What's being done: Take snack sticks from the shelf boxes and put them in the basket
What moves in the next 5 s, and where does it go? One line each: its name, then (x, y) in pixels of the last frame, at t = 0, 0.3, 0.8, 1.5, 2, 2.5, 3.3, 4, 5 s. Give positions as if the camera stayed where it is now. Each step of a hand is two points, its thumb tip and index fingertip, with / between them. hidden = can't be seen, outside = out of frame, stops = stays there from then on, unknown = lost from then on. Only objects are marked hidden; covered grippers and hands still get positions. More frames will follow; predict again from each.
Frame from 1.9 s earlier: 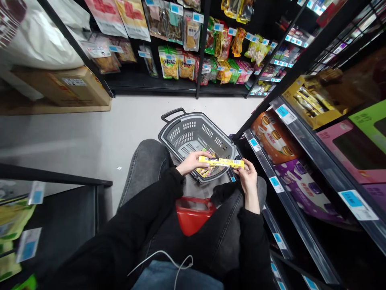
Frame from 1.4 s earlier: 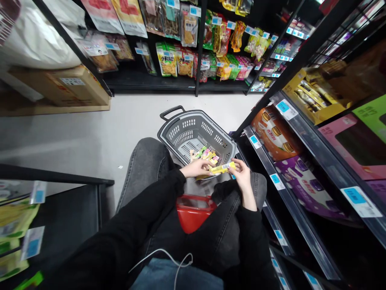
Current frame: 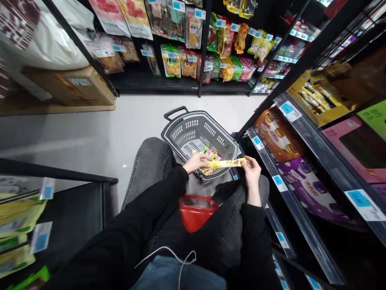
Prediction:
yellow snack stick: (227, 164) (222, 156) hidden hidden hidden hidden hidden hidden hidden
yellow snack stick: hidden hidden hidden (330, 76) (225, 156) (223, 165) stops
left hand: (213, 166)/(212, 162) (203, 172)/(204, 166) (200, 177)/(200, 172) (200, 171)/(204, 172) (203, 145)/(216, 154) (214, 162)/(214, 159) (213, 160)/(215, 161) (215, 171)/(217, 166) (218, 171)/(216, 170)
right hand: (241, 162)/(244, 157) (236, 149)/(237, 144) (322, 97)/(326, 92) (352, 78)/(357, 76) (240, 159)/(235, 159) (230, 171)/(231, 166) (235, 167)/(234, 165) (238, 159)/(241, 152) (234, 160)/(235, 158)

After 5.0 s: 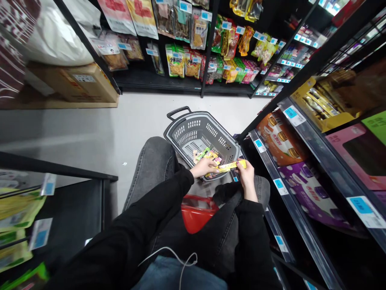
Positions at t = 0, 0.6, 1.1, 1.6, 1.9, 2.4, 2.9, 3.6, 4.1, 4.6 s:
yellow snack stick: (228, 167) (220, 160) hidden hidden hidden hidden hidden hidden hidden hidden
yellow snack stick: hidden hidden hidden (319, 90) (353, 78) (215, 171) (218, 176) (218, 168) (218, 167) (222, 160)
left hand: (221, 172)/(219, 171) (203, 178)/(203, 174) (203, 178)/(202, 173) (203, 178)/(202, 173) (205, 177)/(205, 174) (217, 166)/(220, 171) (208, 179)/(210, 177) (222, 165)/(222, 163) (220, 158)/(224, 160) (225, 176)/(225, 163)
right hand: (237, 162)/(237, 160) (231, 155)/(235, 151) (325, 103)/(334, 99) (330, 96)/(326, 99) outside/(382, 74) (222, 170)/(227, 172) (224, 181)/(225, 182) (210, 178)/(209, 175) (207, 178)/(208, 180) (219, 166)/(218, 162)

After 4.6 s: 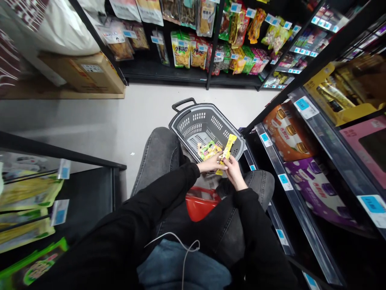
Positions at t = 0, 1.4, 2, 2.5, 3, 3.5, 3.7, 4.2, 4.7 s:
yellow snack stick: (226, 152) (236, 160) (227, 152) hidden hidden hidden hidden hidden hidden
yellow snack stick: hidden hidden hidden hidden (353, 74) (241, 146) (227, 159) (229, 159) (231, 157)
left hand: (228, 168)/(229, 156) (226, 161)/(223, 170) (214, 161)/(214, 155) (214, 160)/(216, 163) (214, 161)/(217, 163) (218, 148)/(221, 135) (220, 158)/(223, 148) (221, 157)/(221, 153) (220, 154)/(220, 153)
right hand: (223, 159)/(222, 155) (255, 151)/(249, 153) (239, 149)/(241, 149) (326, 101)/(326, 95) (375, 78)/(369, 76) (256, 153)/(253, 152) (233, 164)/(231, 162) (242, 165)/(243, 159) (242, 163)/(246, 157)

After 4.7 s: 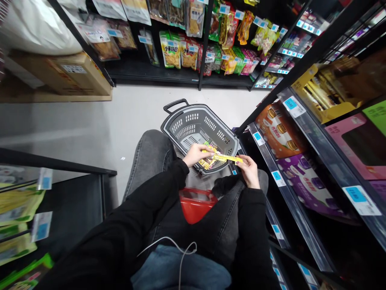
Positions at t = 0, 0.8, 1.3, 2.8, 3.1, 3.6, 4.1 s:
yellow snack stick: (226, 157) (227, 165) (231, 163) hidden hidden hidden hidden
left hand: (214, 155)/(214, 153) (217, 178)/(221, 170) (221, 178)/(223, 170) (206, 171)/(205, 168) (201, 173)/(202, 168) stops
right hand: (236, 163)/(240, 157) (236, 160)/(239, 153) (232, 156)/(233, 157) (229, 163)/(228, 160) (315, 103)/(313, 99) (328, 98)/(332, 93) (322, 104)/(329, 99)

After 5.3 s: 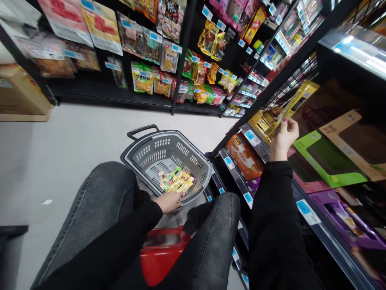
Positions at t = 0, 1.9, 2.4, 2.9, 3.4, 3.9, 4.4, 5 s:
yellow snack stick: (296, 102) (201, 193) (201, 192) (196, 184) hidden hidden hidden hidden
yellow snack stick: hidden hidden hidden hidden hidden hidden (280, 121) (185, 180)
left hand: (180, 203)/(182, 199) (189, 217)/(193, 203) (194, 205)/(192, 203) (172, 208)/(170, 199) (171, 211)/(172, 202) (171, 212)/(173, 205) (174, 209)/(176, 202) (188, 183)/(194, 182)
right hand: (286, 120)/(281, 116) (212, 177)/(211, 181) (218, 177)/(211, 177) (202, 179)/(203, 176) (247, 144)/(248, 137) (276, 134)/(277, 132) (295, 122)/(295, 121) (183, 202)/(182, 194)

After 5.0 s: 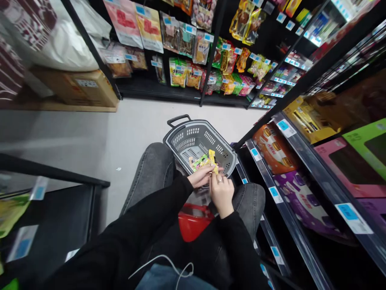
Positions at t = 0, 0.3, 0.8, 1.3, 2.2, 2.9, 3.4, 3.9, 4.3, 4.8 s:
yellow snack stick: (213, 163) (216, 171) (219, 182) (231, 179) (222, 168) hidden hidden hidden hidden hidden
yellow snack stick: hidden hidden hidden hidden hidden hidden (309, 111) (284, 125) (210, 167) (213, 185)
left hand: (216, 166)/(221, 166) (221, 175)/(222, 174) (222, 188)/(222, 187) (221, 184)/(220, 188) (203, 191)/(201, 187) (203, 189)/(202, 185) (202, 190)/(202, 186) (219, 178)/(218, 181) (215, 163)/(216, 159) (220, 182)/(220, 180)
right hand: (212, 181)/(210, 174) (221, 174)/(225, 169) (232, 172)/(232, 173) (248, 172)/(247, 174) (231, 162)/(231, 156) (305, 123)/(313, 119) (319, 117)/(322, 116) (294, 138)/(290, 135) (213, 178)/(214, 173) (219, 173)/(224, 171)

